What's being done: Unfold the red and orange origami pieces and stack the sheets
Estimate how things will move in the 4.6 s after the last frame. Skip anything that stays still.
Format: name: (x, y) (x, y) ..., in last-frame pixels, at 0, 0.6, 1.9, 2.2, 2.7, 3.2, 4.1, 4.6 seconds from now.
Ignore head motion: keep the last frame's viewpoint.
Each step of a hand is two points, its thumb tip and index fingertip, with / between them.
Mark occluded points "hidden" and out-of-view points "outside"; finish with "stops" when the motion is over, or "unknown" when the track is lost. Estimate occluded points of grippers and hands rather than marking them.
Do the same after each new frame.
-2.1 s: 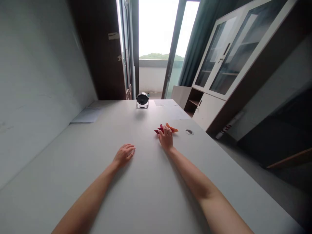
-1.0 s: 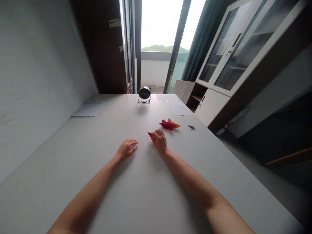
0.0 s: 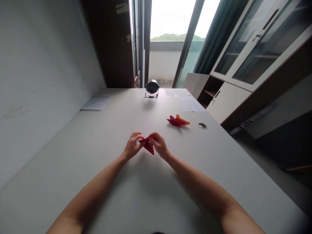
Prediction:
red origami paper: (148, 144) (138, 138) (137, 135) (136, 135) (143, 142) (142, 143) (145, 142) (145, 142)
left hand: (145, 142)/(145, 140) (136, 137)/(136, 139) (134, 132)/(138, 133) (134, 135)/(136, 134) (143, 145)/(142, 140) (144, 144)/(143, 142) (144, 143)/(143, 133) (144, 144)/(144, 133)
right hand: (150, 138)/(150, 139) (145, 148)/(143, 145) (148, 141)/(146, 142) (147, 141)/(146, 142) (148, 140)/(148, 138) (145, 146)/(144, 144) (146, 143)/(146, 142) (148, 141)/(146, 143)

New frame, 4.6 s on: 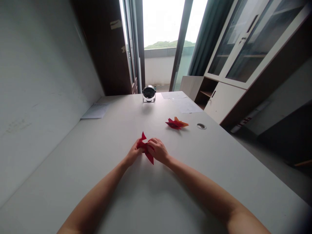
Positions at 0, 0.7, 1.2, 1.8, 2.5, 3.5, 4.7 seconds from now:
red origami paper: (145, 147) (145, 139) (143, 139) (145, 141) (150, 139) (154, 141) (115, 136)
left hand: (145, 148)/(145, 138) (141, 143)/(141, 142) (137, 140)/(137, 139) (133, 137)/(134, 137) (142, 146)/(145, 137) (143, 156)/(144, 159) (129, 140)/(126, 133)
right hand: (148, 146)/(147, 148) (160, 135)/(160, 138) (149, 144)/(147, 142) (156, 137)/(154, 138) (160, 133)/(159, 138) (165, 131)/(166, 137) (179, 126)/(180, 124)

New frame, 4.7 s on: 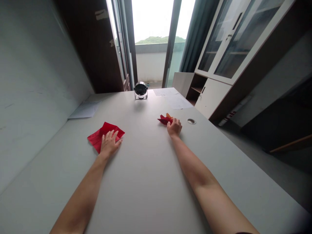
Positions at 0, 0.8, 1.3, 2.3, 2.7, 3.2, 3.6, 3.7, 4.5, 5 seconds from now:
red origami paper: (104, 136) (97, 135) stops
red origami paper: (165, 121) (134, 132) (130, 139) (136, 145) (135, 139) (135, 144) (128, 140) (129, 140) (124, 138) (132, 138)
left hand: (120, 139)/(118, 132) (130, 139)/(130, 134) (129, 138)/(129, 137) unknown
right hand: (170, 123)/(172, 120) (145, 135)/(144, 136) (139, 145)/(138, 146) (137, 141)/(138, 143) (139, 135)/(139, 136) (137, 138)/(139, 140) (136, 143)/(136, 143) (136, 144)/(135, 145) (132, 150)/(131, 148) (140, 135)/(137, 134)

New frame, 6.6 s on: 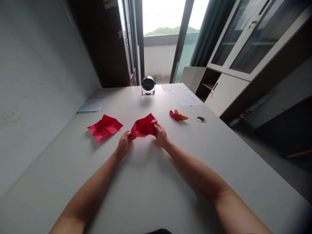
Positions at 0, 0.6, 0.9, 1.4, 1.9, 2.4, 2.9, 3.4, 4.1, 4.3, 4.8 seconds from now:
red origami paper: (144, 127) (148, 138) (144, 142) (139, 138) (140, 138) (138, 135) (144, 136) (120, 134) (94, 131) stops
left hand: (131, 132)/(131, 135) (124, 129)/(125, 131) (137, 135)/(134, 131) (137, 133)/(137, 133) (136, 133)/(137, 132) (133, 131)/(134, 132) (131, 131)/(132, 133) unknown
right hand: (154, 125)/(154, 126) (155, 125)/(156, 128) (151, 128)/(151, 131) (148, 130)/(150, 130) (145, 133)/(146, 128) (153, 128)/(154, 130) (158, 123)/(159, 126) (155, 125)/(155, 128) (177, 119)/(180, 116) (177, 122)/(179, 119) (175, 120)/(177, 120)

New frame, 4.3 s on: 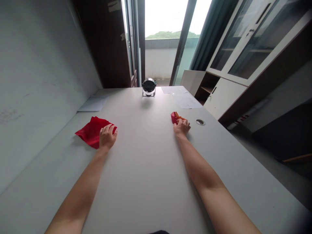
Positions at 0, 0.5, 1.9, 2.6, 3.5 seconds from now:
red origami paper: (175, 118) (173, 119) (143, 135) (142, 140) (140, 139)
left hand: (117, 131)/(116, 126) (136, 138)/(138, 136) (138, 134)/(140, 134) (138, 131)/(140, 133) (137, 131)/(136, 135)
right hand: (177, 124)/(179, 121) (175, 122)/(177, 122) (146, 137)/(147, 137) (147, 140)/(144, 140) (146, 140)/(144, 141)

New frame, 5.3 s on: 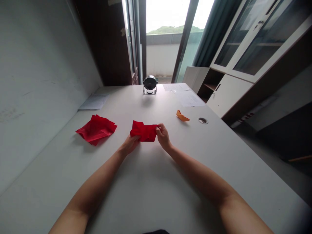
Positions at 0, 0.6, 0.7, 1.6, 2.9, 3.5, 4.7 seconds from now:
red origami paper: (144, 132) (145, 127) (143, 127) (145, 126) (145, 127) (146, 127) (154, 128)
left hand: (142, 136)/(141, 133) (136, 130)/(134, 129) (135, 130)/(133, 129) (135, 130)/(131, 131) (142, 137)/(144, 137) (140, 133)/(141, 134) (137, 133)/(138, 132)
right hand: (156, 127)/(157, 130) (159, 125)/(160, 127) (156, 127)/(157, 128) (153, 132)/(153, 132) (152, 132)/(154, 133) (151, 133)/(153, 135) (161, 125)/(161, 125)

